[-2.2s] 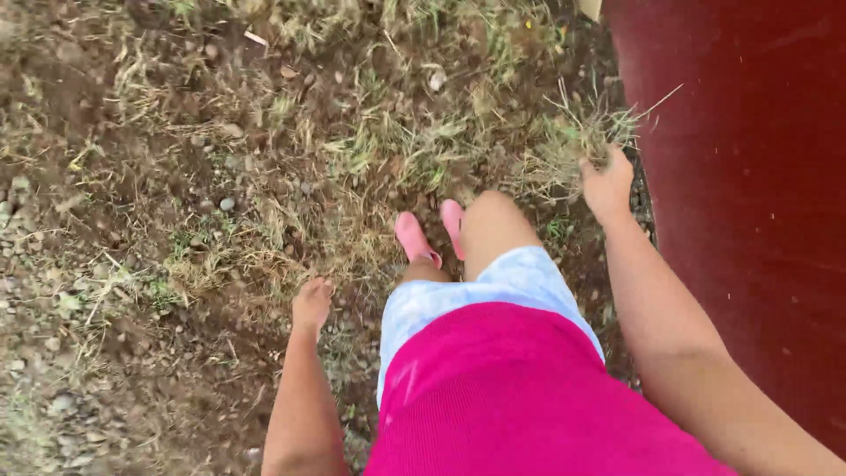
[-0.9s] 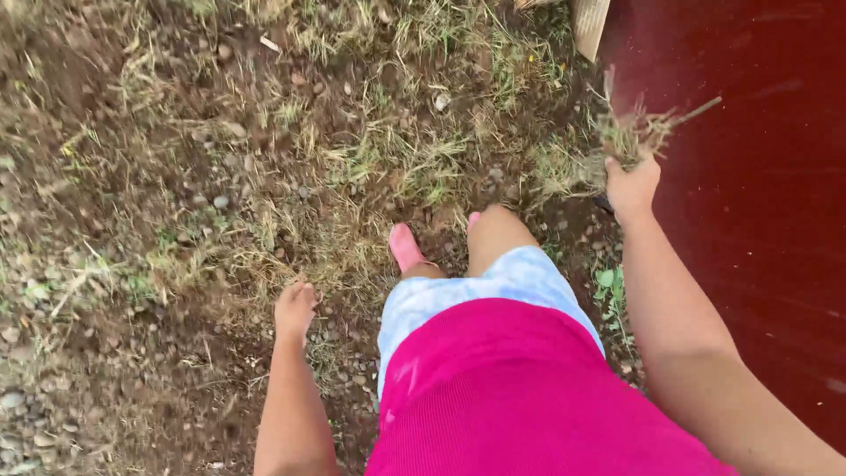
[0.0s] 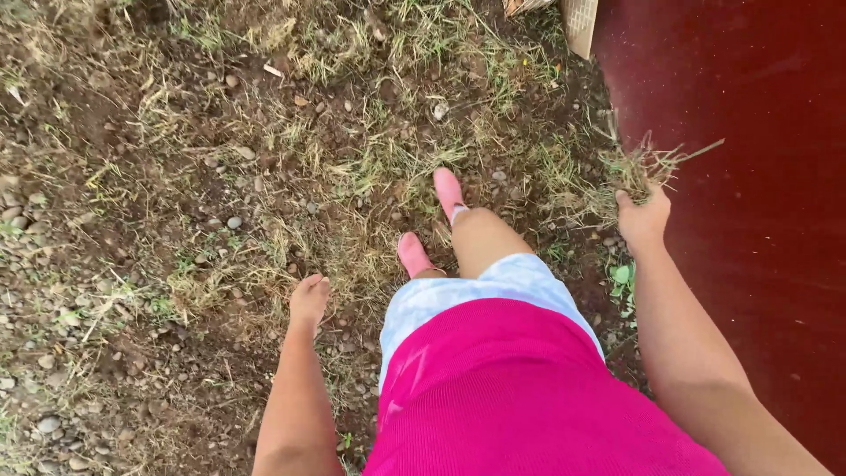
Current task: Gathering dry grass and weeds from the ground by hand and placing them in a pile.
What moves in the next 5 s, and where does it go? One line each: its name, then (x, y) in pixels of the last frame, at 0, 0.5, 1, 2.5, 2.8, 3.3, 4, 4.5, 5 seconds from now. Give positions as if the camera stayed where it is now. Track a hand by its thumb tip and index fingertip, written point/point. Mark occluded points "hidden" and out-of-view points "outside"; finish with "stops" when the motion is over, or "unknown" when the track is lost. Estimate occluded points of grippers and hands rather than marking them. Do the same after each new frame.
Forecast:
bunch of dry grass: (634, 175) (602, 154) (606, 151) (627, 126) (595, 135) (450, 253) (331, 332) (340, 290) (333, 294)
left hand: (326, 279)/(324, 277) (322, 309)/(326, 312) (325, 301)/(327, 298) (348, 320)/(345, 317) (382, 322)/(378, 317) (410, 339)/(398, 328) (361, 331)/(333, 329) (350, 286)/(333, 287) (343, 286)/(324, 285)
right hand: (621, 192)/(641, 178) (591, 170)/(603, 153) (594, 172)/(608, 158) (615, 145)/(629, 128) (580, 157)/(586, 141) (456, 258)/(450, 253) (397, 305)/(392, 297) (433, 311)/(427, 316) (414, 277)/(409, 279)

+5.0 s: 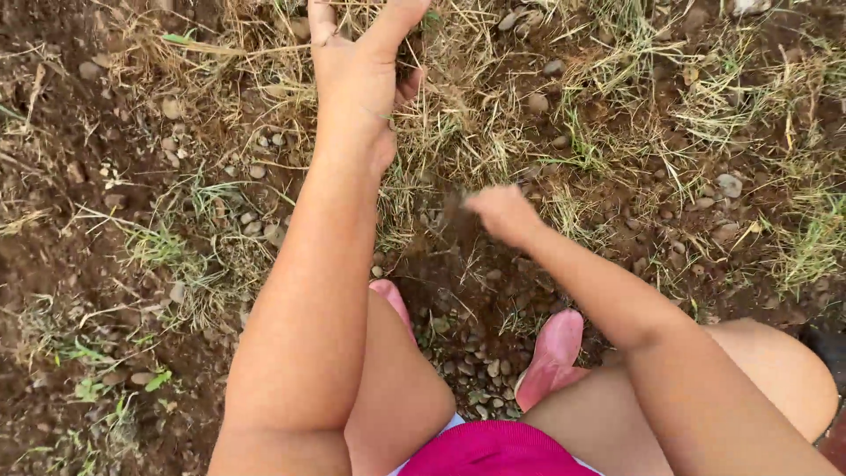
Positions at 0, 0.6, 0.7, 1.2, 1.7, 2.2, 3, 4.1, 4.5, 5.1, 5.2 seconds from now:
bunch of dry grass: (364, 16) outside outside (440, 28) (430, 12) outside (455, 5) (431, 62) (436, 62) (429, 44) (427, 45)
left hand: (422, 1)/outside outside outside outside (485, 27)/outside (496, 34)/outside (494, 37)/outside (417, 15)/(391, 13) (421, 18)/(403, 14) (431, 7)/outside (428, 8)/outside
right hand: (483, 215)/(470, 211) (526, 162)/(533, 155) (526, 163)/(532, 156) (447, 207)/(439, 197) (431, 235)/(419, 233) (504, 130)/(499, 107) (541, 155)/(549, 153) (459, 243)/(443, 239) (470, 287)/(464, 288) (406, 228)/(379, 214) (413, 230)/(396, 220)

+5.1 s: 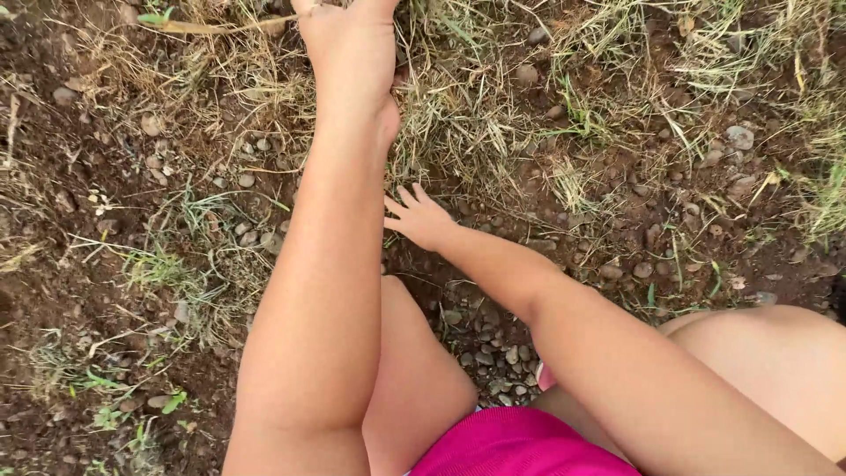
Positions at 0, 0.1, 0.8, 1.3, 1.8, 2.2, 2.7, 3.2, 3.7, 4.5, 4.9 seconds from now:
bunch of dry grass: (403, 16) (401, 18) outside outside outside outside outside outside outside outside outside
left hand: outside outside outside outside outside outside (469, 4)/outside outside outside outside outside
right hand: (408, 223)/(378, 212) (415, 224)/(396, 216) (443, 55)/(437, 34) (541, 171)/(567, 155) (546, 139)/(560, 120) (547, 140)/(559, 108) (532, 36)/outside (490, 120)/(509, 104) (537, 77)/(535, 74) (498, 138)/(518, 101) (486, 133)/(478, 106)

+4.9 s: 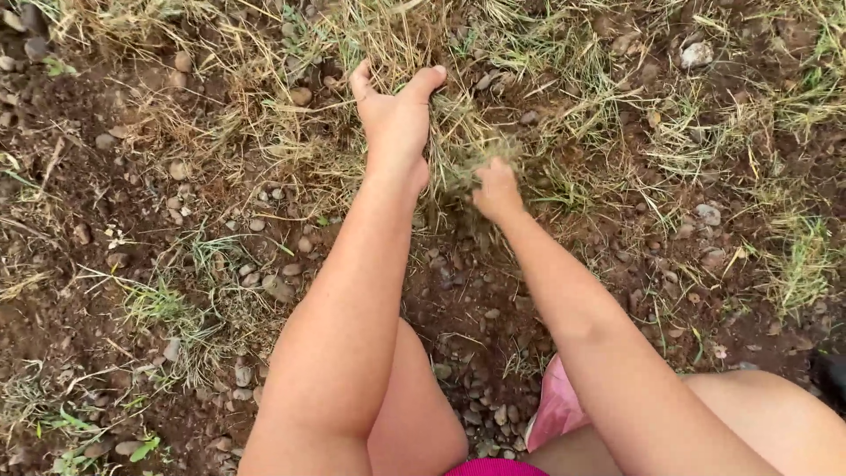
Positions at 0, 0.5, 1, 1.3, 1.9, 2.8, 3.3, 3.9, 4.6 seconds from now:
bunch of dry grass: (399, 48) (402, 45) (408, 57) (416, 58) (412, 52) (417, 54) (419, 60) (423, 60) (336, 51)
left hand: (444, 73)/(367, 62) (448, 72)/(376, 57) (450, 77)/(376, 57) (457, 80)/(384, 61) (454, 80)/(380, 65) (457, 80)/(389, 60) (459, 89)/(392, 70) (450, 56)/(384, 64) (360, 57)/(276, 79)
right hand: (479, 198)/(473, 175) (516, 205)/(512, 193) (523, 191)/(526, 176) (517, 200)/(512, 187) (485, 218)/(480, 205) (488, 210)/(492, 209) (505, 200)/(504, 174) (445, 93)/(435, 52) (441, 205)/(413, 194)

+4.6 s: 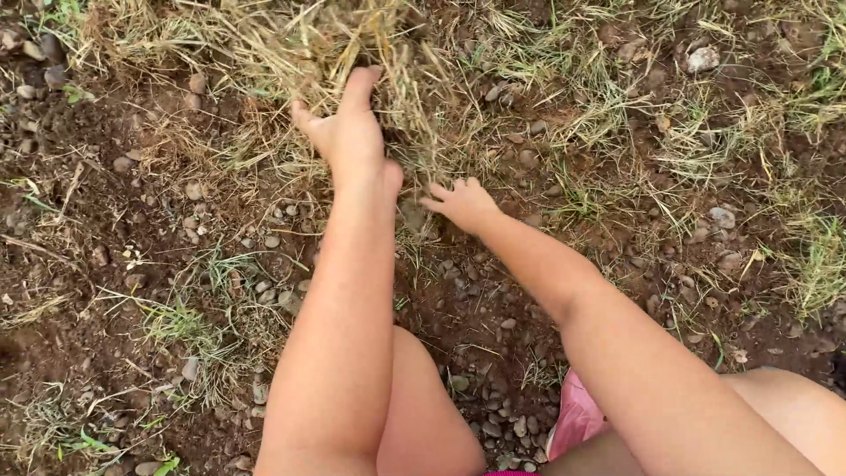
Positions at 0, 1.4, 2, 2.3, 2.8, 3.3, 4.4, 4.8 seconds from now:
bunch of dry grass: (354, 63) (360, 56) (377, 53) (388, 56) (389, 48) (379, 50) (274, 40) (265, 39)
clump of dry grass with soil: hidden hidden hidden hidden (475, 179) (459, 247) (484, 158) (443, 176)
left hand: (380, 69)/(293, 92) (398, 67)/(314, 90) (415, 64)/(325, 88) (425, 64)/(335, 87) (433, 59)/(341, 78) (420, 63)/(333, 84) (311, 41)/(227, 92) (314, 40)/(227, 84)
right hand: (453, 210)/(424, 200) (450, 183)/(471, 138) (491, 184)/(486, 172) (500, 217)/(495, 199) (475, 240)/(499, 181) (487, 267)/(466, 264) (507, 186)/(504, 173) (468, 207)/(459, 138)

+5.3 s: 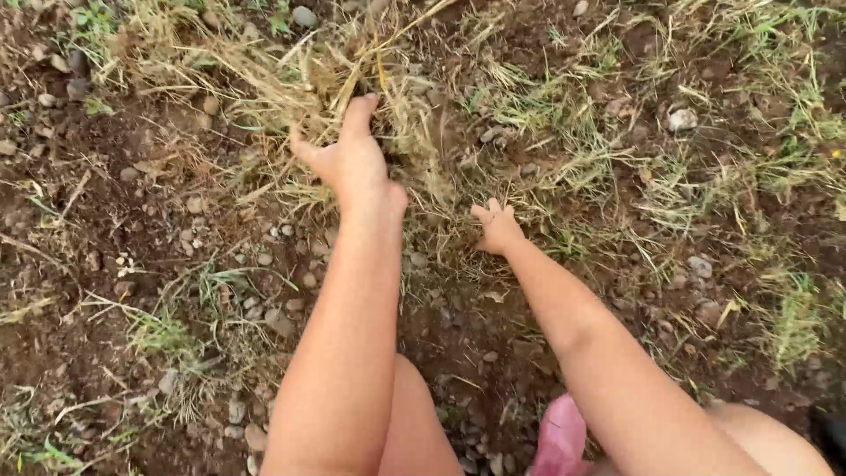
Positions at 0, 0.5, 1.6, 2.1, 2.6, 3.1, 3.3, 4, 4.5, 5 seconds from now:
bunch of dry grass: (341, 95) (381, 234) hidden hidden outside outside outside outside outside outside
clump of dry grass with soil: (469, 218) (556, 251) hidden hidden hidden hidden hidden hidden hidden outside
left hand: (377, 103)/(296, 128) (392, 247)/(316, 251) unknown
right hand: (478, 254)/(470, 215) (571, 294)/(580, 249) unknown

